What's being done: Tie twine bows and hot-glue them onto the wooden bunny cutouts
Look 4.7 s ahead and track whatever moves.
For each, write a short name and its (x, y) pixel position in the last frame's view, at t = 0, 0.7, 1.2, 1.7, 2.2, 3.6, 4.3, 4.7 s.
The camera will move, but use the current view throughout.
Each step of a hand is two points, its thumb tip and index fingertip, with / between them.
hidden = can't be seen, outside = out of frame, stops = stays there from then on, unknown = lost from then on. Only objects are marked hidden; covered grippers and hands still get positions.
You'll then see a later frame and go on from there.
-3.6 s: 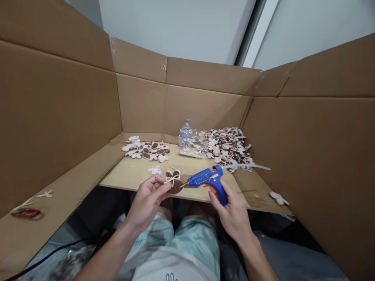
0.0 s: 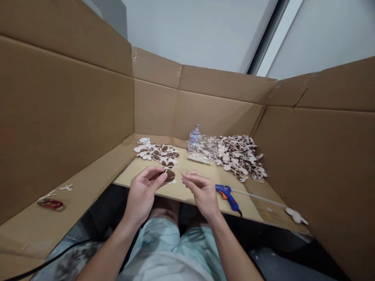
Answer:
blue hot glue gun: (225, 193) (225, 193) (225, 193) (225, 193) (225, 193) (223, 189) (223, 178) (220, 186)
brown wooden bunny cutout: (168, 172) (175, 178) (176, 179) (177, 183) (177, 185) hidden hidden hidden
small white decoration: (183, 178) (181, 187) (182, 188) hidden hidden hidden hidden hidden
left hand: (166, 175)/(164, 172) (173, 184)/(179, 182) (177, 189)/(180, 186) (180, 195)/(176, 193) (186, 199)/(172, 194) (179, 160)/(177, 156) (181, 176)/(185, 176) (190, 190)/(192, 183)
right hand: (183, 181)/(181, 178) (185, 189)/(187, 188) (187, 190)/(190, 188) (186, 194)/(197, 184) (193, 196)/(189, 178) (228, 198)/(228, 193) (228, 189)/(227, 182) (219, 198)/(222, 187)

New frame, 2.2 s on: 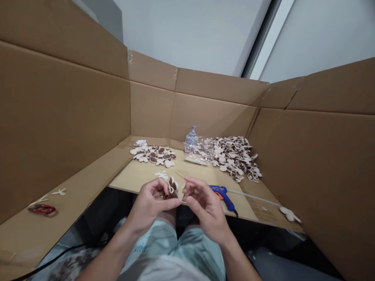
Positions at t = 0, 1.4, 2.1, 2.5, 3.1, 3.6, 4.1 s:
blue hot glue gun: (222, 194) (219, 190) (219, 179) (215, 187) (218, 187) (220, 187) (221, 187)
brown wooden bunny cutout: hidden hidden (179, 177) (183, 182) stops
left hand: (181, 201)/(167, 196) (175, 162)/(174, 158) (177, 178)/(181, 178) (185, 191)/(188, 185) (186, 196)/(189, 187) stops
right hand: (188, 197)/(184, 180) (224, 199)/(224, 194) (224, 190)/(223, 182) (215, 199)/(218, 188) (218, 200)/(220, 189) (220, 200)/(221, 191) (222, 200)/(223, 189)

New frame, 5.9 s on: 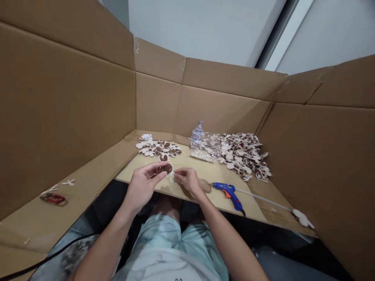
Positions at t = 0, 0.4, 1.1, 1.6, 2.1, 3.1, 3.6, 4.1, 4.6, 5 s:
blue hot glue gun: (228, 190) (228, 190) (228, 190) (228, 190) (228, 190) (228, 190) (226, 188) (228, 177) (223, 183) (224, 184)
brown wooden bunny cutout: (166, 165) (169, 167) (180, 175) (181, 177) (184, 182) hidden hidden hidden hidden hidden
brown wooden bunny cutout: hidden hidden hidden hidden hidden hidden (164, 148) (172, 163) (188, 178) (191, 182)
left hand: (168, 172)/(169, 164) (171, 173)/(173, 166) (182, 187)/(187, 179) (183, 189)/(185, 185) (187, 192)/(184, 188) (172, 156)/(171, 155) (169, 151)/(168, 148) (174, 162)/(172, 158) (190, 181)/(181, 171) (193, 185)/(184, 174)
right hand: (174, 175)/(173, 174) (182, 171)/(180, 170) (189, 189)/(193, 189) (188, 190)/(194, 186) (194, 200)/(198, 176) (242, 177)/(254, 163) (233, 197)/(231, 195) (234, 188)/(233, 182) (222, 195)/(225, 182) (224, 197)/(225, 185)

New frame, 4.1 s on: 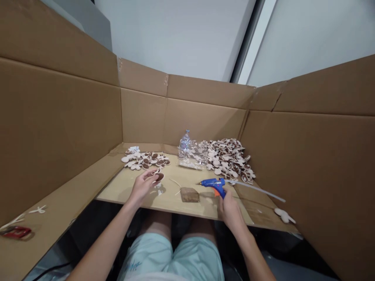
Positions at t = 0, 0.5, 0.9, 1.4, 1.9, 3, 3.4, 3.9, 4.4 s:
blue hot glue gun: (215, 185) (207, 192) (207, 193) (208, 193) (209, 193) (215, 195) (211, 199) stops
brown wooden bunny cutout: (158, 176) (173, 191) (175, 194) (174, 195) (174, 195) (153, 181) (151, 182) stops
left hand: (160, 175)/(158, 171) (174, 194)/(166, 183) (176, 198)/(167, 187) (176, 198)/(167, 187) (176, 198)/(167, 187) (155, 181)/(146, 172) (152, 182)/(146, 174) stops
right hand: (222, 195)/(221, 189) (207, 204)/(210, 191) (208, 206)/(210, 193) (211, 207)/(213, 193) (213, 207)/(215, 193) (200, 201)/(200, 196) (161, 192)/(161, 189) stops

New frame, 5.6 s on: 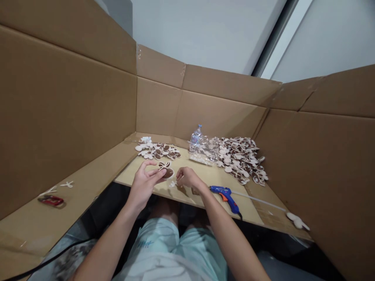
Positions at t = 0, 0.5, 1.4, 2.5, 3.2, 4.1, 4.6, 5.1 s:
blue hot glue gun: (224, 194) (224, 194) (224, 194) (224, 194) (224, 194) (222, 190) (227, 181) (224, 186)
brown wooden bunny cutout: (166, 171) (173, 174) (180, 185) (183, 186) (200, 208) hidden hidden hidden
brown wooden bunny cutout: hidden hidden hidden hidden hidden (158, 152) (176, 167) (189, 179)
small white decoration: hidden (189, 184) (187, 195) (188, 199) (201, 219) hidden hidden hidden
left hand: (167, 170)/(156, 165) (171, 176)/(171, 175) (185, 195)/(179, 193) (186, 196)/(174, 193) (200, 221)/(195, 207) (164, 150)/(162, 148) (179, 170)/(176, 171) (191, 189)/(192, 182)
right hand: (174, 176)/(175, 176) (190, 183)/(191, 182) (189, 197)/(193, 198) (193, 207)/(202, 191) (202, 212)/(200, 212) (232, 200)/(228, 196) (233, 193)/(231, 186) (221, 200)/(223, 187)

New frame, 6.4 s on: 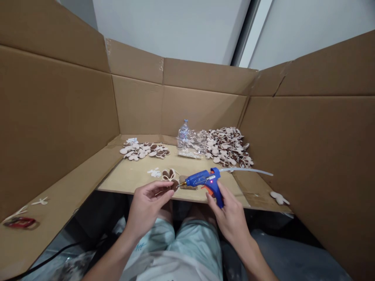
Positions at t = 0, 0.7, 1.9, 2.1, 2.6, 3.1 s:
brown wooden bunny cutout: (171, 180) (156, 169) (144, 168) (143, 168) (148, 170) (154, 174)
small white decoration: hidden hidden hidden hidden (164, 174) (172, 178)
left hand: (174, 191)/(174, 184) (159, 180)/(157, 172) (147, 176)/(147, 169) (146, 175)/(147, 169) (152, 178)/(153, 172) (158, 184)/(159, 178)
right hand: (209, 194)/(212, 181) (213, 188)/(216, 187) (158, 176)/(160, 176) (158, 175)/(159, 177) (164, 173)/(164, 174) (173, 177)/(175, 177)

